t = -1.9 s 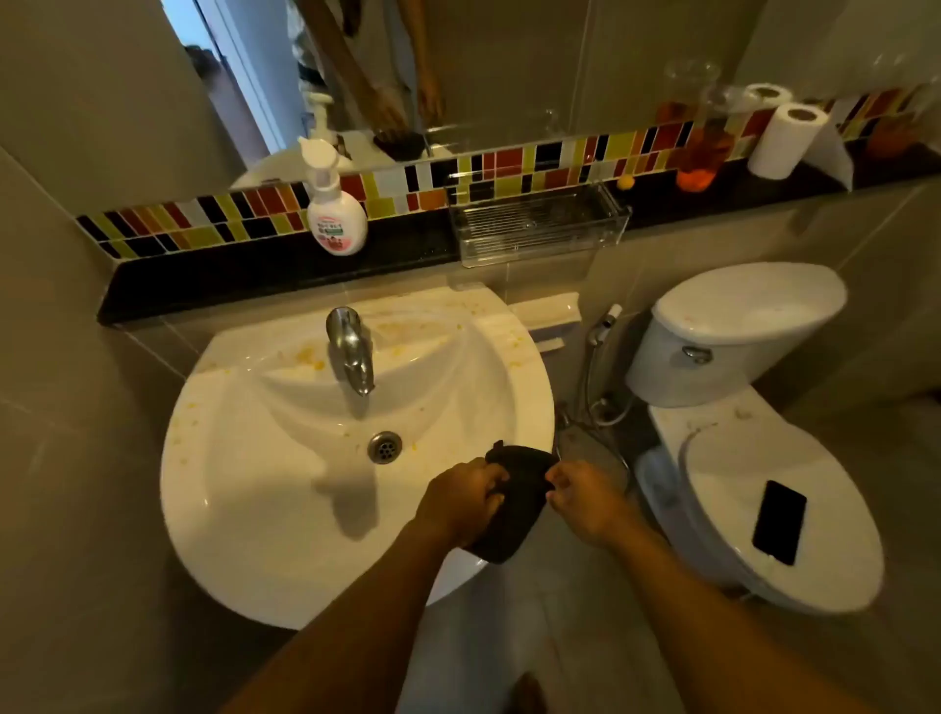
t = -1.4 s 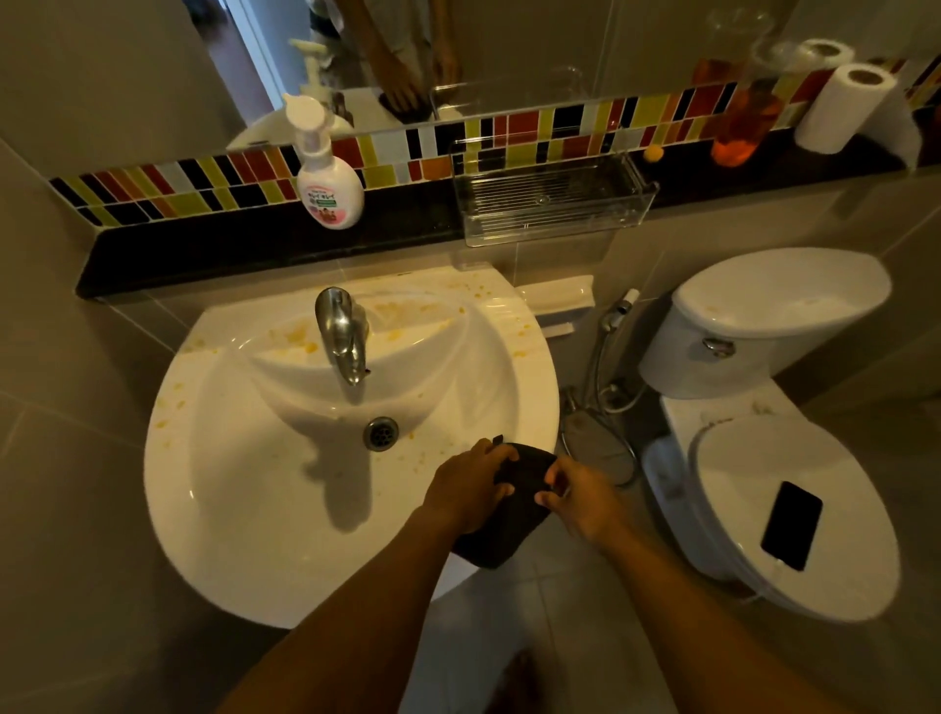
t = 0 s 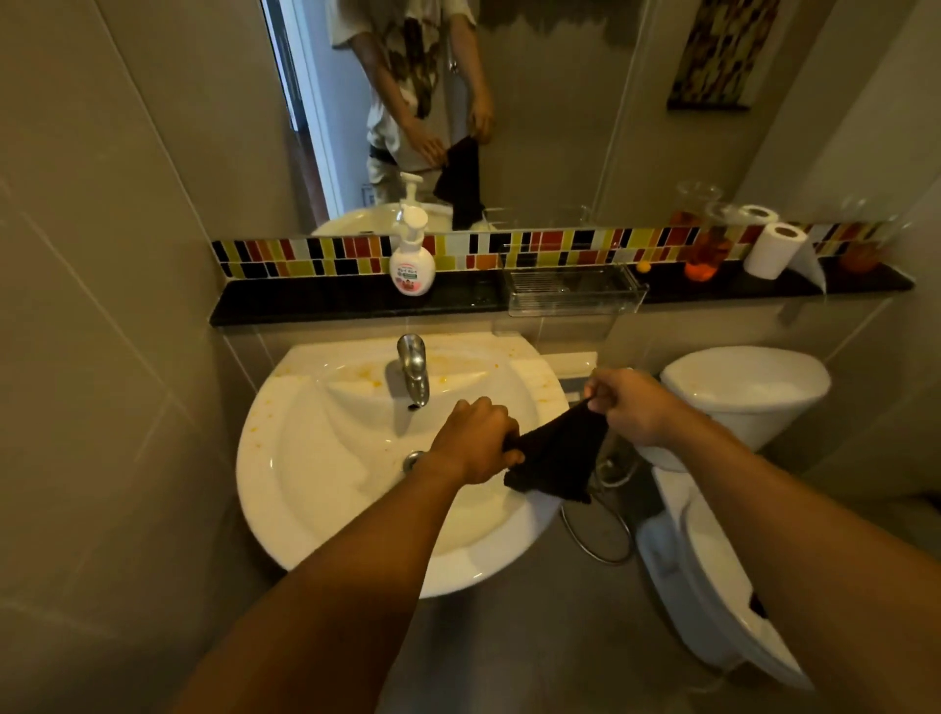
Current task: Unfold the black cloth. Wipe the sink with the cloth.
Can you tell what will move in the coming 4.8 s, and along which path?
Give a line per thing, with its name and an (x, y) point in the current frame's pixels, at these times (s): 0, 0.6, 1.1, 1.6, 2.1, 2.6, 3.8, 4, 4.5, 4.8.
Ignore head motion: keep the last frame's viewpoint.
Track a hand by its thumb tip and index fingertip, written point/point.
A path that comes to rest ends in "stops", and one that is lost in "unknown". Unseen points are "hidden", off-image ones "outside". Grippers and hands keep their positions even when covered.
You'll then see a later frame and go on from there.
black cloth: (562, 456) (557, 410) (551, 517) (540, 512) (535, 501) (509, 505) (517, 410) (508, 386) (510, 384) (516, 399)
left hand: (524, 447)/(512, 439) (494, 358)/(482, 337) (464, 454)/(471, 439) (489, 449)/(489, 443) (496, 448)/(496, 448) (479, 410)/(475, 391) (435, 355)/(419, 336) stops
right hand: (607, 416)/(585, 406) (701, 320)/(683, 313) (688, 498)/(682, 499) (655, 498)/(657, 500) (629, 479)/(629, 481) (535, 484)/(560, 460) (529, 395)/(545, 372) (512, 370)/(516, 348) (523, 376)/(523, 355) (527, 387)/(528, 366)

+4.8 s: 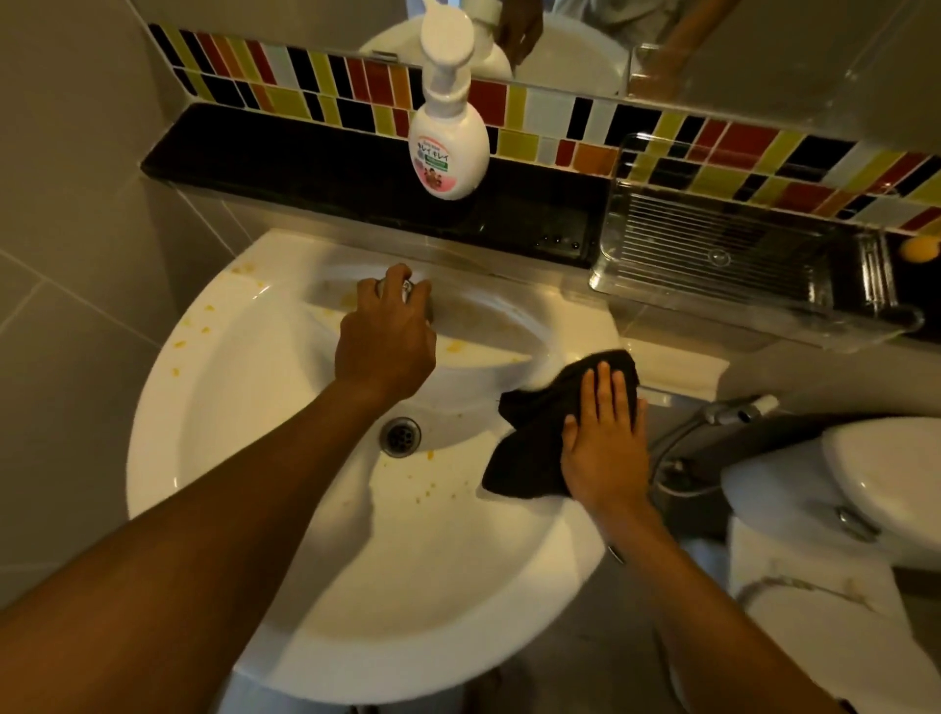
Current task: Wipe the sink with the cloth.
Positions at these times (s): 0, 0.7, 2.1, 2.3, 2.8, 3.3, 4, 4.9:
black cloth: (550, 424) (543, 361) (517, 348) (566, 369) (500, 325) (482, 349) (471, 338) (522, 374)
right hand: (574, 415)/(594, 373) (534, 343)/(541, 300) (543, 339)/(564, 304) (594, 387)/(624, 359) (461, 350)/(461, 315) (449, 385)/(431, 359) (430, 331)/(422, 282) (521, 376)/(524, 344)

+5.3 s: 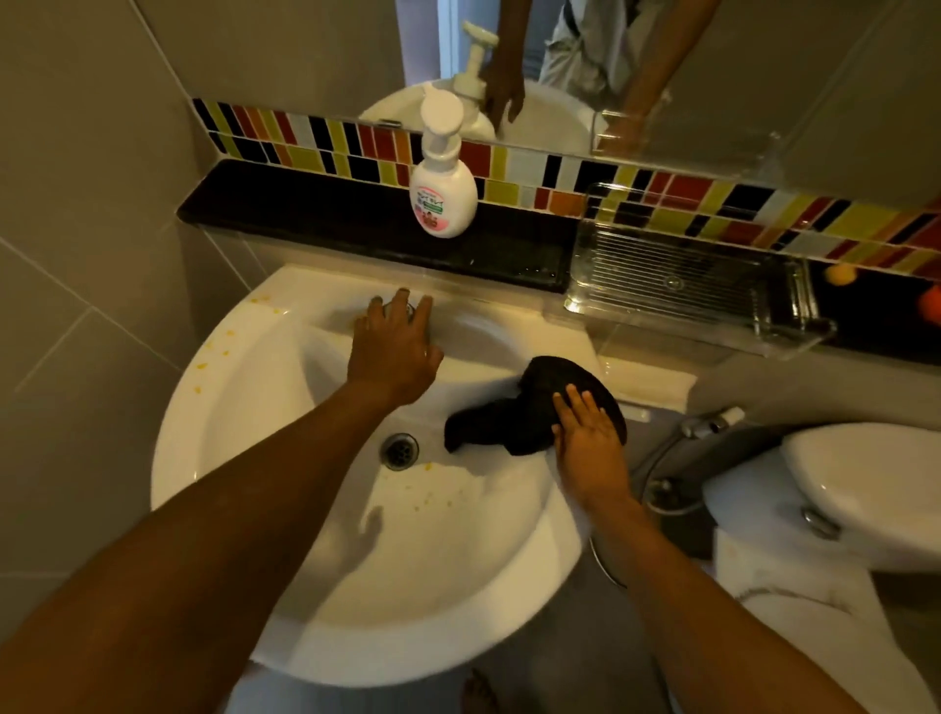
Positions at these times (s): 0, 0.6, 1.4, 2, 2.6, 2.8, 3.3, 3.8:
black cloth: (537, 409) (546, 519) (514, 616) (171, 524) (93, 518) (129, 491) (171, 458) (211, 418)
left hand: (436, 341)/(422, 295) (525, 522)/(545, 482) (453, 608)/(458, 578) (31, 450)/(30, 436) outside (14, 475)/(5, 461) (104, 499)/(98, 464) (134, 484)/(141, 469)
right hand: (558, 426)/(561, 391) (557, 572)/(559, 538) (567, 615)/(571, 612) (266, 465)/(276, 445) (167, 465)/(179, 444) (203, 435)/(210, 420) (150, 478)/(152, 431) (144, 426)/(159, 390)

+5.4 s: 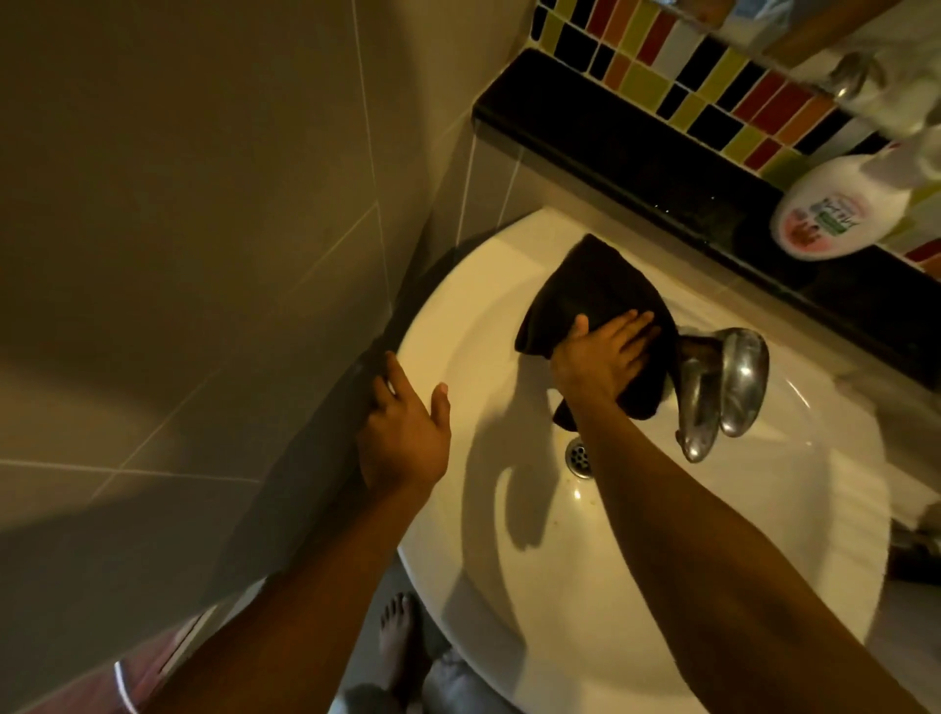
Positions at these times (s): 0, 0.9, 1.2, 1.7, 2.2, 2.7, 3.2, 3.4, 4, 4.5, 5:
black cloth: (600, 312) (589, 321) (593, 319) (599, 315) (585, 317) (621, 356) (552, 292) (507, 290) (479, 314) (595, 318) (582, 365)
right hand: (582, 318)/(637, 312) (636, 297)/(633, 287) unknown

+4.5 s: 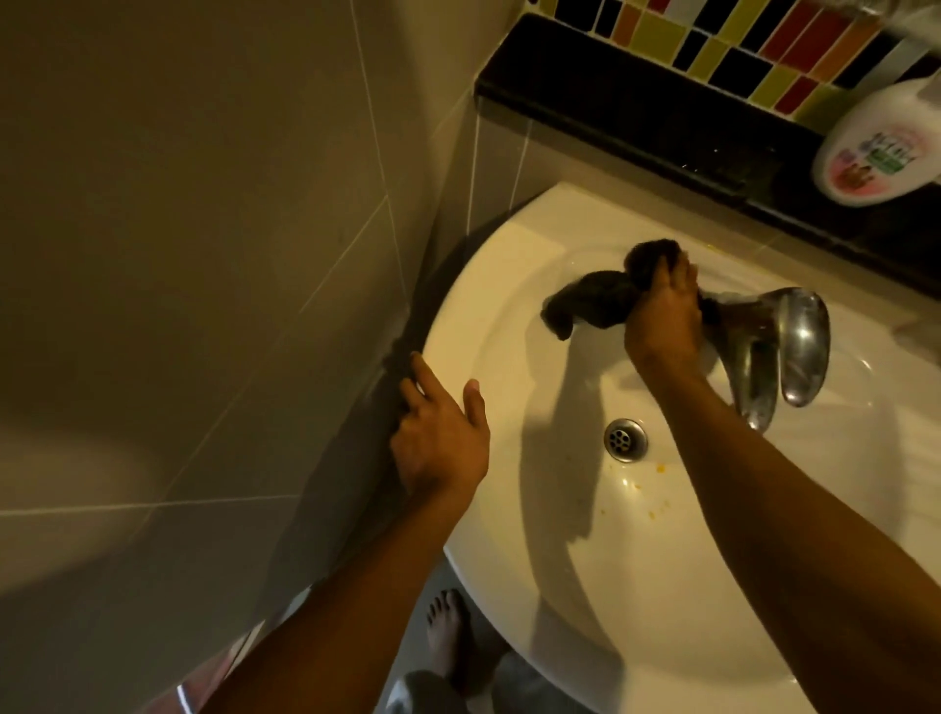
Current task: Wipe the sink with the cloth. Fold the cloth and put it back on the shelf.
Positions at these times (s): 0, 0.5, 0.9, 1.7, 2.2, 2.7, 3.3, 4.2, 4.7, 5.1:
black cloth: (625, 294) (616, 345) (624, 387) (829, 368) (806, 398) (796, 426) outside outside outside outside
left hand: (470, 379)/(407, 351) (470, 382)/(408, 356) (471, 386)/(408, 356) (788, 331)/(770, 325) (886, 357)/(858, 291) (731, 294)/(743, 293) (842, 126)/(854, 143) outside outside outside
right hand: (645, 306)/(667, 252) (641, 330)/(649, 315) (647, 354)/(643, 345) outside/(895, 231) outside outside outside unknown

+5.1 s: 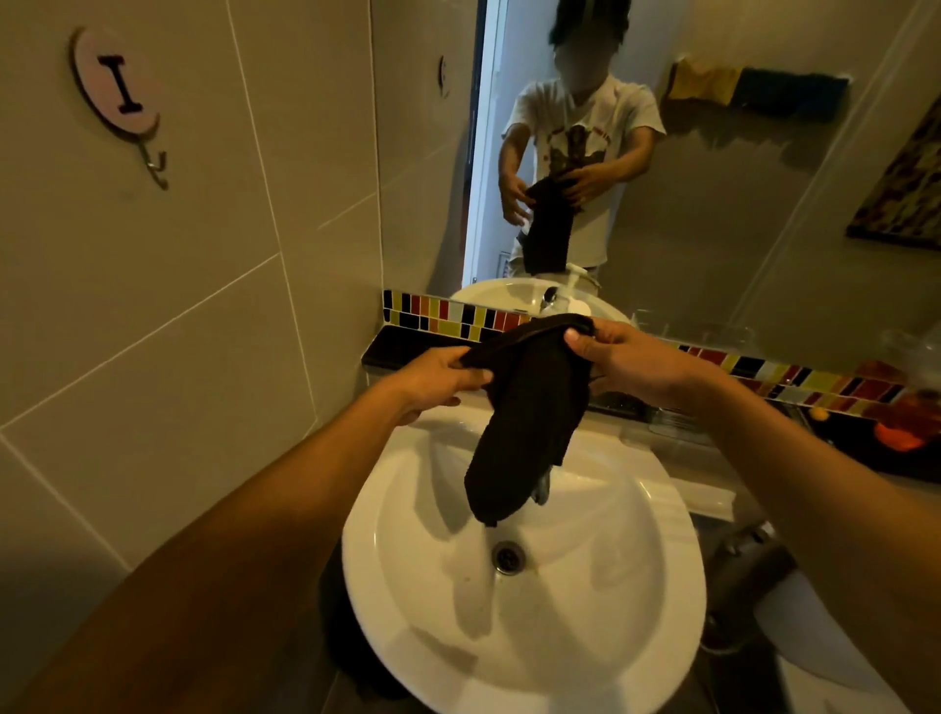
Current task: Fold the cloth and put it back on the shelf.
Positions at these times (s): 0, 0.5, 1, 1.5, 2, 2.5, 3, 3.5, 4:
black cloth: (529, 412) (508, 420) (478, 456) (511, 537) (507, 546) (492, 537) (533, 526) (678, 463) (733, 389)
left hand: (488, 374)/(493, 363) (486, 343)/(491, 335) (460, 365)/(464, 370) (485, 499)/(445, 454) (480, 489)/(477, 476) (471, 498)/(469, 489) (493, 489)/(496, 485) (636, 415)/(634, 414) (698, 350)/(696, 349)
right hand: (565, 334)/(544, 340) (581, 365)/(560, 368) (528, 440)/(515, 446) (535, 477)/(539, 468) (538, 481)/(557, 458) (531, 512)/(527, 504) (572, 500)/(562, 493) (725, 445)/(713, 445) (779, 368)/(777, 379)

